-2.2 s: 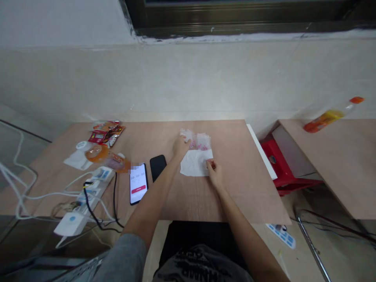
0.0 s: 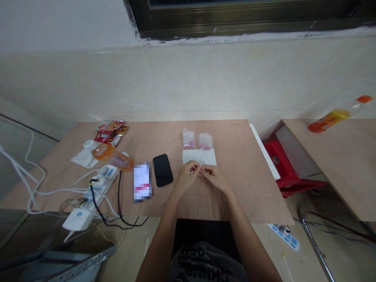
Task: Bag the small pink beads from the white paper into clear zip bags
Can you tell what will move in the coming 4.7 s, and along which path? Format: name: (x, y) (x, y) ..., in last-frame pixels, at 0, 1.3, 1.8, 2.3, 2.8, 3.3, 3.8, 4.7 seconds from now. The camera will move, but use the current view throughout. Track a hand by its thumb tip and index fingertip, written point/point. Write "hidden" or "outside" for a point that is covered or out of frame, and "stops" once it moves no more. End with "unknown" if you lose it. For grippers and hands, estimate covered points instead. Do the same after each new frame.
clear zip bag: (199, 168) (197, 165) (197, 163) (195, 162) (194, 163) (193, 163) (188, 164) (175, 159)
black smartphone: (163, 170) (163, 170) (163, 170) (163, 170) (163, 170) (163, 170) (163, 170) (155, 155)
left hand: (200, 168)/(201, 171) (185, 161)/(187, 160) (189, 161)/(189, 162) (191, 160)/(191, 163) (190, 158)/(191, 160) (193, 162)/(192, 165) (184, 169)/(183, 171) unknown
right hand: (199, 170)/(199, 176) (204, 159)/(198, 158) (204, 157)/(197, 156) unknown

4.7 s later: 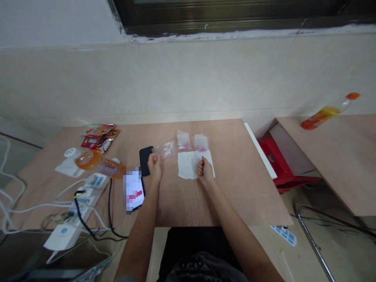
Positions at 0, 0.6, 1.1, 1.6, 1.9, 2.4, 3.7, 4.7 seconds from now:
clear zip bag: (170, 163) (162, 160) (163, 163) (172, 166) (172, 166) (172, 166) (174, 161) (171, 163)
black smartphone: (148, 161) (144, 154) (144, 154) (144, 154) (144, 153) (139, 145) stops
right hand: (201, 156)/(202, 164) (189, 157)/(194, 163) (191, 159)/(193, 162) (192, 159)/(193, 161) (192, 159)/(193, 161) (192, 159)/(193, 160) (213, 157)/(212, 163) (211, 157)/(211, 164)

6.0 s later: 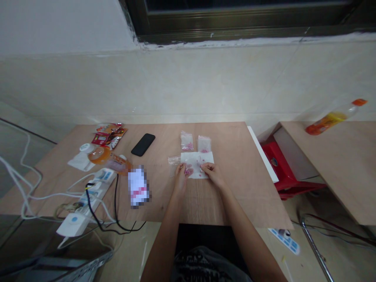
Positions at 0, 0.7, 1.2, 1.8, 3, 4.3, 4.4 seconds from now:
clear zip bag: (193, 166) (198, 171) (197, 176) (201, 170) (196, 168) (194, 175) (195, 175)
left hand: (187, 164)/(185, 165) (198, 170)/(197, 170) (197, 174)/(197, 177) (194, 173)/(196, 177) (187, 173)/(191, 172) (192, 175)/(190, 182) (192, 174)/(190, 182)
right hand: (201, 166)/(201, 170) (198, 171)/(199, 175) (196, 177)/(196, 183) (207, 170)/(207, 175) (207, 167)/(200, 167) (199, 169)/(200, 176) (198, 169)/(199, 176)

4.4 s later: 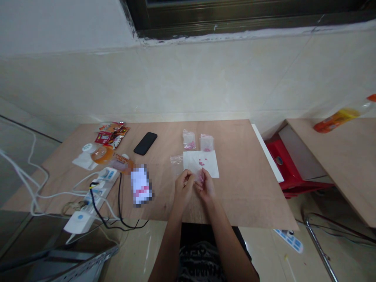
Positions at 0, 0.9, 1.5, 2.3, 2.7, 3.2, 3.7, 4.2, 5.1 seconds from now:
clear zip bag: (197, 175) (179, 162) (172, 159) (176, 163) stops
left hand: (195, 175)/(193, 182) (182, 169)/(177, 168) (177, 168)/(174, 163) (182, 178)/(183, 174) (184, 175)/(183, 171) (184, 174)/(183, 171) (184, 174)/(183, 171) (188, 172)/(188, 170) (191, 147)/(190, 144)

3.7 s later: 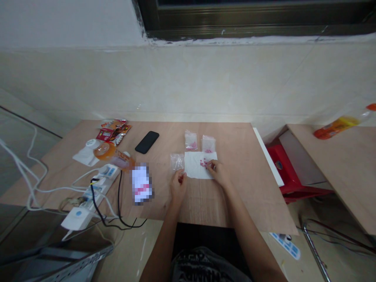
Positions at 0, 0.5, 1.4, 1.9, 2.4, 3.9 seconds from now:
clear zip bag: (191, 141) (191, 141) (192, 141) (200, 166) (198, 175) (201, 185)
left hand: (185, 174)/(184, 171) (189, 172)/(189, 170) (193, 148)/(192, 144) (192, 166)/(187, 164) (190, 171)/(186, 169) (194, 182)/(196, 183)
right hand: (207, 166)/(207, 166) (212, 162)/(213, 161) (212, 163)/(212, 163) (214, 160)/(210, 165) (206, 175)/(207, 181) (204, 183)/(203, 186)

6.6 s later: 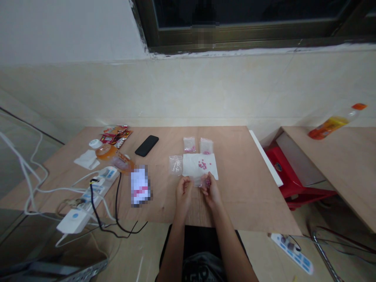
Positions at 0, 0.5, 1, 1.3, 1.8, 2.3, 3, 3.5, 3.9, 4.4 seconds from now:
clear zip bag: (199, 181) (196, 171) (195, 165) (195, 164) (196, 163) (188, 161) (169, 162) (173, 164) (173, 165) (176, 162)
left hand: (193, 181)/(191, 183) (192, 171)/(191, 173) (190, 160)/(189, 161) (190, 159)/(189, 160) (193, 159)/(193, 161) (184, 159)/(183, 162) (172, 167)/(167, 166) (180, 175)/(171, 169) (178, 175)/(173, 168) (182, 164)/(168, 155)
right hand: (208, 172)/(204, 179) (202, 163)/(203, 170) (201, 161)/(202, 166) (201, 163)/(202, 165) unknown

